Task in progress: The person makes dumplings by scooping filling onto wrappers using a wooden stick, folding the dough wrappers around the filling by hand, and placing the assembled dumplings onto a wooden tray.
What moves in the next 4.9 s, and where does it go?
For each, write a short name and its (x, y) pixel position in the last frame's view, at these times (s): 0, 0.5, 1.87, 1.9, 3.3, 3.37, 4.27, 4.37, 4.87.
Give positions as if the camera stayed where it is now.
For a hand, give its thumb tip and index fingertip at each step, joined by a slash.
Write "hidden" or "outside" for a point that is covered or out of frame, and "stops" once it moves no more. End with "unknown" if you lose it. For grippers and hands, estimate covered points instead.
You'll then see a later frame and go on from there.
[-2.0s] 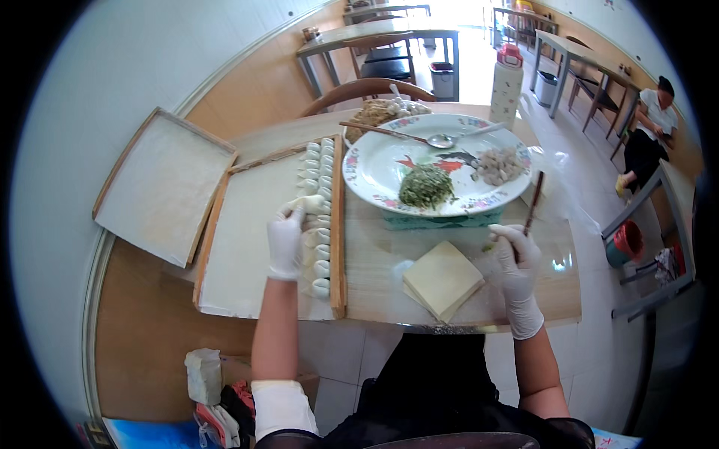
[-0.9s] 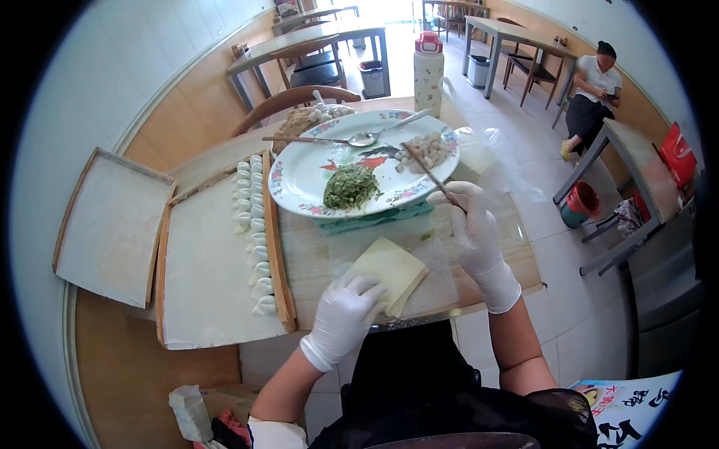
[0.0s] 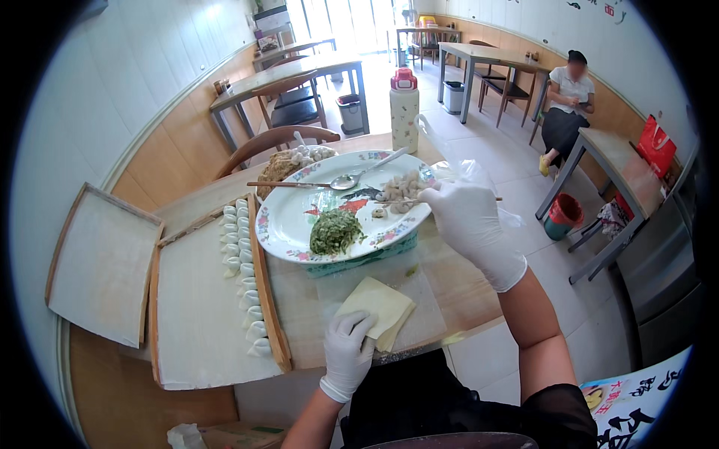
wooden filling stick: (433, 200) (405, 226) (411, 207) (414, 213) (414, 303) (413, 304) (413, 298) (410, 299) (416, 289)
dumpling wrapper / dumpling: (376, 306) (375, 307) (374, 305) (375, 306) (380, 305) (378, 306) (376, 299) (370, 299) (341, 308)
left hand: (369, 335)/(374, 319) (371, 337)/(373, 320) (370, 339)/(375, 322) (370, 339)/(375, 322) (371, 312)/(363, 310) (370, 307)/(362, 303) (347, 293)/(325, 279) (338, 312)/(326, 298) (347, 310)/(355, 288)
right hand: (437, 205)/(434, 205) (430, 232)/(416, 225) (416, 215)/(415, 215) (421, 216)/(420, 214) (417, 300)/(412, 295) (417, 304)/(412, 299) (420, 304)/(409, 295) (418, 303)/(405, 294) (431, 326)/(406, 312)

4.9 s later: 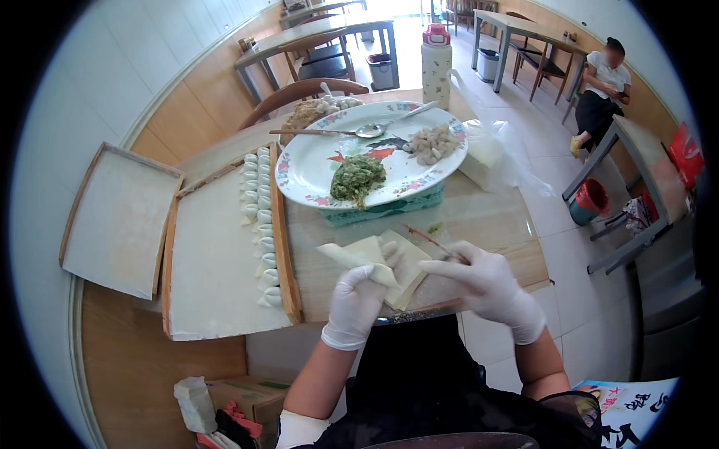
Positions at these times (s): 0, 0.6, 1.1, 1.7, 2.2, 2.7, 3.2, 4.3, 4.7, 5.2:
wooden filling stick: (438, 246) (423, 240) (409, 235) (435, 212) (512, 198) (500, 212) (493, 220) (408, 245) (409, 234) (413, 189)
dumpling wrapper / dumpling: (358, 259) (381, 283) (383, 274) (351, 259) (258, 225) (249, 225) stops
stack of square dough wrappers: (403, 271) (403, 271) (403, 271) (403, 271) (403, 271) (403, 271) (401, 267) (396, 268) (394, 259) (385, 240)
left hand: (365, 262)/(375, 241) (378, 270)/(376, 263) (380, 278)/(380, 265) (347, 264)/(346, 248) (248, 224)/(241, 224) (296, 254)/(283, 233) (387, 299)/(389, 282) (383, 278)/(378, 273) (378, 259)/(376, 259) (363, 245)/(360, 229)
right hand: (450, 288)/(425, 270) (398, 307)/(391, 301) (396, 296)/(393, 269) (407, 258)/(400, 246) (486, 227)/(477, 221) (482, 235)/(475, 221) (475, 243)/(470, 228) (415, 287)/(408, 258) (411, 274)/(409, 251) (406, 242)/(406, 224)

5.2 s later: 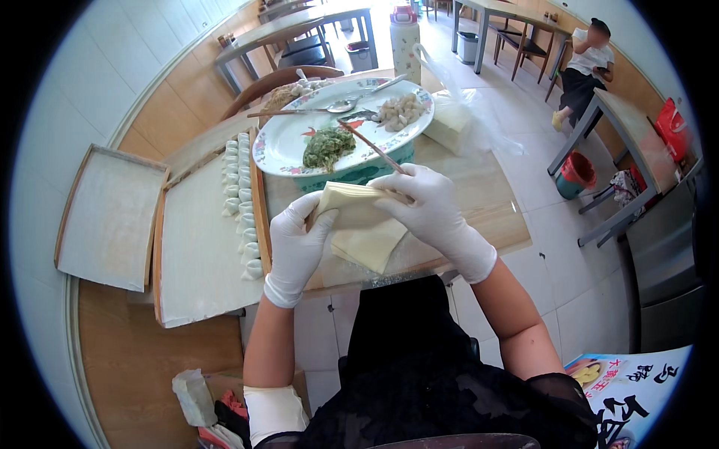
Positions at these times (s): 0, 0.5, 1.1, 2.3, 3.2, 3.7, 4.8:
wooden filling stick: (380, 153) (386, 193) (446, 145) (438, 124) (398, 128) (399, 131) (403, 229)
stack of square dough wrappers: (355, 202) (371, 239) (368, 234) stops
left hand: (336, 211)/(332, 196) (349, 227)/(339, 210) (355, 236)/(357, 239) (362, 264)/(368, 245) (363, 262)/(367, 244) (363, 261)/(366, 244) (365, 266)/(367, 255)
right hand: (378, 205)/(375, 187) (388, 221)/(384, 205) (441, 191)/(447, 175) (449, 128)/(448, 128) (412, 131)/(403, 131) (409, 135)/(403, 135) (413, 231)/(407, 224)

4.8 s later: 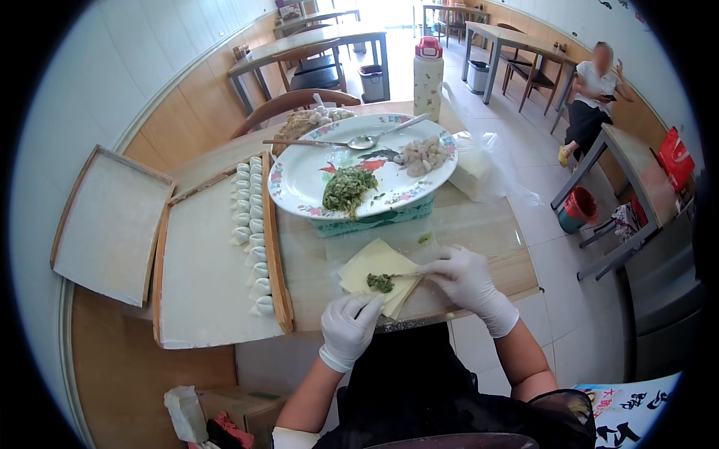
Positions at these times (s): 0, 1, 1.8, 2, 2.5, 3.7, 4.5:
wooden filling stick: (418, 274) (406, 277) (423, 273) (407, 247) (414, 207) (417, 277) hidden
dumpling wrapper / dumpling: (379, 275) (382, 277) (384, 276) (383, 277) (382, 279) (388, 274) (352, 273)
left hand: (378, 307)/(382, 298) (371, 309)/(377, 300) (376, 307)/(374, 302) (376, 306)/(377, 299) (377, 306)/(376, 302) (371, 289)/(372, 278) (364, 280)/(367, 273)
right hand: (428, 276)/(422, 270) (422, 277)/(417, 274) (438, 278)/(427, 270) (428, 253)/(418, 241) (434, 213)/(428, 212) (425, 281)/(423, 276) (407, 290)/(390, 277)

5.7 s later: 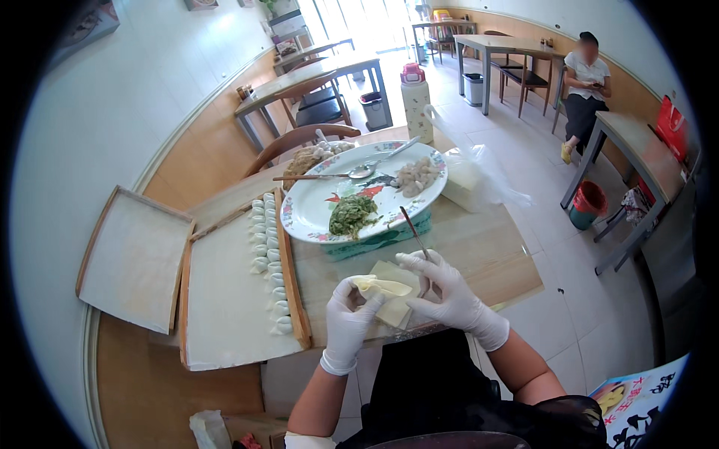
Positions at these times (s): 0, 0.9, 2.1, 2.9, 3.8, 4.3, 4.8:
wooden filling stick: (418, 238) (444, 223) (461, 211) (444, 182) (448, 192) (441, 188) (425, 200)
dumpling wrapper / dumpling: (381, 286) (311, 281) (257, 249) stops
left hand: (385, 294)/(378, 282) (310, 282)/(312, 273) (381, 311)/(379, 303) (379, 302)/(379, 302) (376, 299)/(379, 286) (374, 312)/(382, 295) (382, 319)/(384, 301)
right hand: (402, 299)/(396, 273) (422, 260)/(412, 251) (448, 236)/(441, 227) (454, 182)/(446, 180) (466, 198)/(453, 188) (453, 192)/(443, 190) (428, 206)/(426, 206)

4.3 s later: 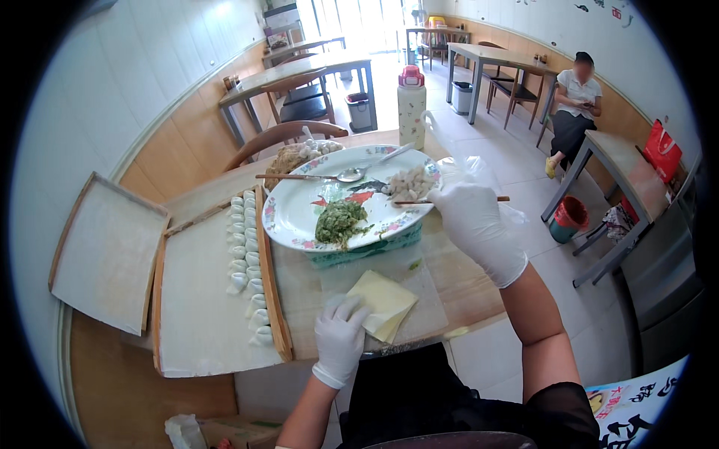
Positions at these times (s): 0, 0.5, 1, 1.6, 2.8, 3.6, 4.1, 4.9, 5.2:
wooden filling stick: (438, 201) (423, 213) (401, 188) (401, 210) (416, 297) (410, 304) (407, 313) stops
dumpling wrapper / dumpling: (380, 301) (378, 303) (381, 303) (380, 303) (375, 306) (382, 308) (381, 312) (351, 303) (330, 298)
left hand: (361, 324)/(370, 308) (369, 331)/(373, 314) (374, 332)/(375, 315) (374, 331)/(378, 315) (376, 338)/(379, 327) (373, 308)/(366, 299) (369, 327)/(370, 316) (354, 315)/(358, 305) (337, 299)/(343, 285)
right hand: (450, 206)/(440, 203) (425, 219)/(423, 219) (411, 193)/(400, 191) (406, 209)/(401, 209) (432, 302)/(420, 294) (416, 308)/(410, 306) (417, 316)/(409, 312) (405, 330)/(386, 311) (431, 339)/(409, 309)

